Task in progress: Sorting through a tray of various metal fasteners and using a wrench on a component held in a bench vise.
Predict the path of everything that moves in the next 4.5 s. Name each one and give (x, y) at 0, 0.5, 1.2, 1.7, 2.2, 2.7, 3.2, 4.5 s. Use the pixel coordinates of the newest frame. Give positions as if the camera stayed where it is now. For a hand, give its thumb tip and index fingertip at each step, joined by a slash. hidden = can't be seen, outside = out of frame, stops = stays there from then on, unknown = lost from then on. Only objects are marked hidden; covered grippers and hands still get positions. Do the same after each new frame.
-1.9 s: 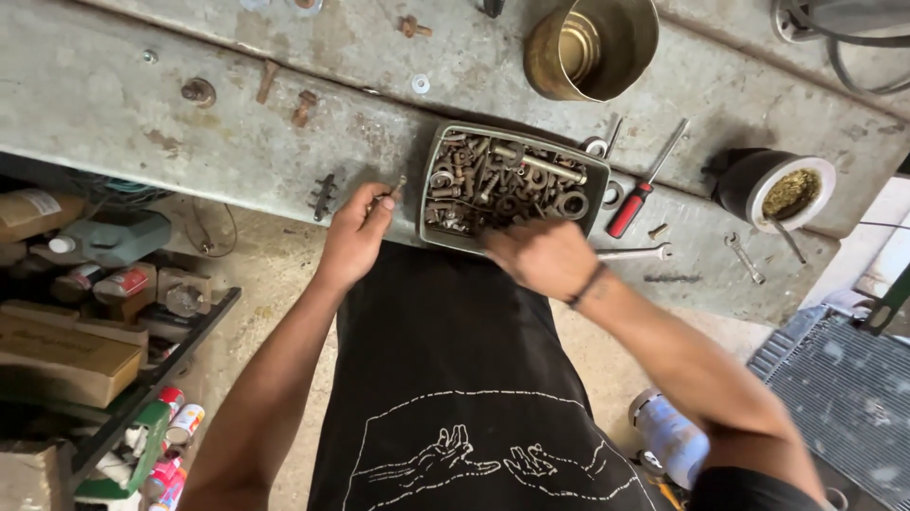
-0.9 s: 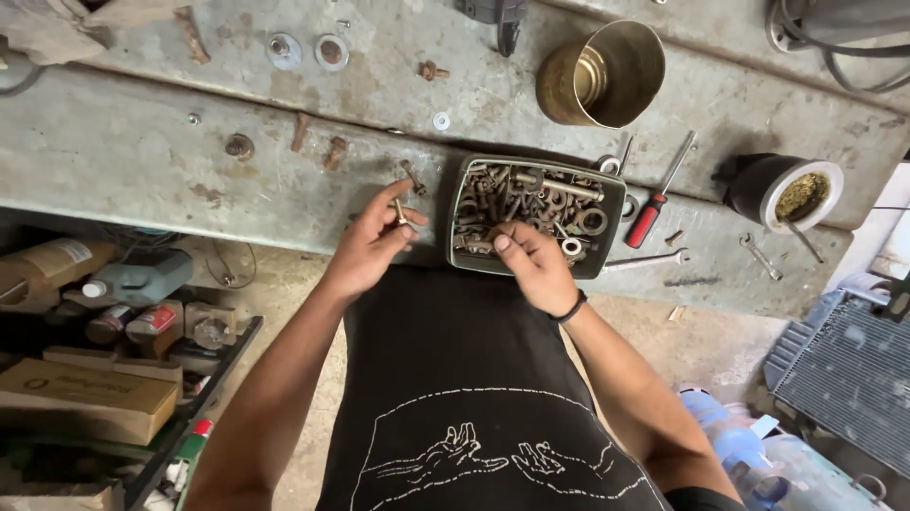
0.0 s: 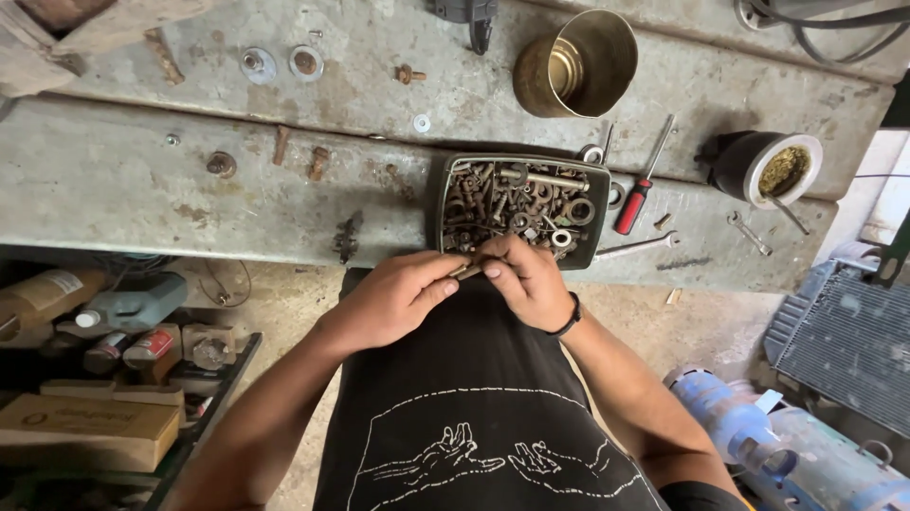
brass-colored bolt: (459, 270) (460, 277) (462, 279) (465, 283) (469, 285) (469, 284) (463, 272) (383, 156)
left hand: (454, 281)/(476, 258) (457, 292)/(478, 270) (457, 296)/(457, 291) (465, 303)/(449, 296) (475, 307)/(451, 299) (477, 302)/(452, 302) (467, 289)/(453, 288) (451, 266)/(465, 251)
right hand: (487, 262)/(477, 255) (497, 258)/(481, 257) (496, 266)/(477, 266) (499, 258)/(477, 265) (500, 251)/(476, 266) (495, 250)/(472, 267) (496, 239)/(472, 259) (486, 282)/(473, 269)

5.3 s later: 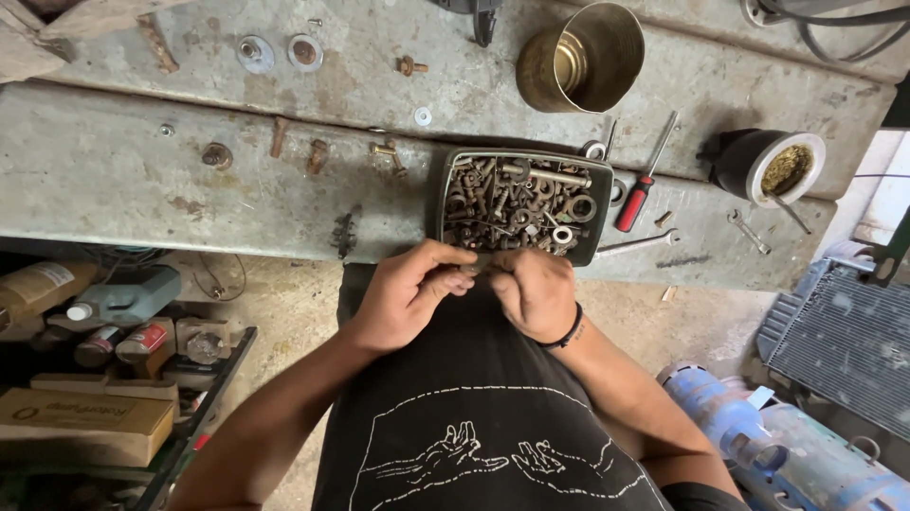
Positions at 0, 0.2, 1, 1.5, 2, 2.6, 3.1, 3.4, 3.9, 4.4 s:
long rusty bolt with nut: (482, 263) (487, 264) (492, 266) (485, 275) (491, 287) (488, 290) (497, 292) (492, 289) stops
left hand: (460, 272)/(473, 254) (467, 273)/(484, 261) (482, 291)/(482, 257) (494, 294)/(472, 270) (500, 315)/(476, 288) (502, 310)/(476, 280) (509, 316)/(480, 288) (497, 308)/(469, 287) (497, 301)/(462, 289) (501, 311)/(471, 285)
right hand: (492, 281)/(492, 266) (508, 243)/(495, 293) (504, 282)/(505, 278) (494, 255)/(507, 303) (493, 311)/(499, 284) (504, 284)/(505, 312) (497, 313)/(508, 291) (504, 260)/(526, 313) (493, 259)/(517, 309) (504, 279)/(510, 310)

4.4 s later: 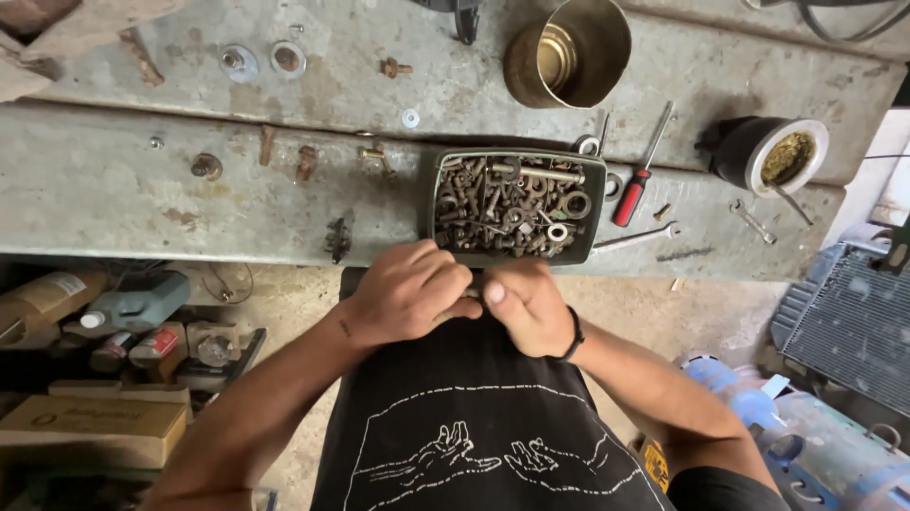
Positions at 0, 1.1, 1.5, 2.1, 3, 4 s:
long rusty bolt with nut: (473, 291) (462, 298) (452, 285) (390, 270) (470, 245) hidden
left hand: (488, 315)/(458, 289) (458, 258)/(423, 317) (436, 252)/(410, 312) (380, 241)/(349, 297) (388, 217)/(382, 198) (425, 450)/(424, 429)
right hand: (491, 282)/(500, 312) (462, 310)/(471, 281) (455, 297)/(456, 274) (388, 280)/(395, 266) (460, 252)/(457, 231) (368, 229)/(366, 217)

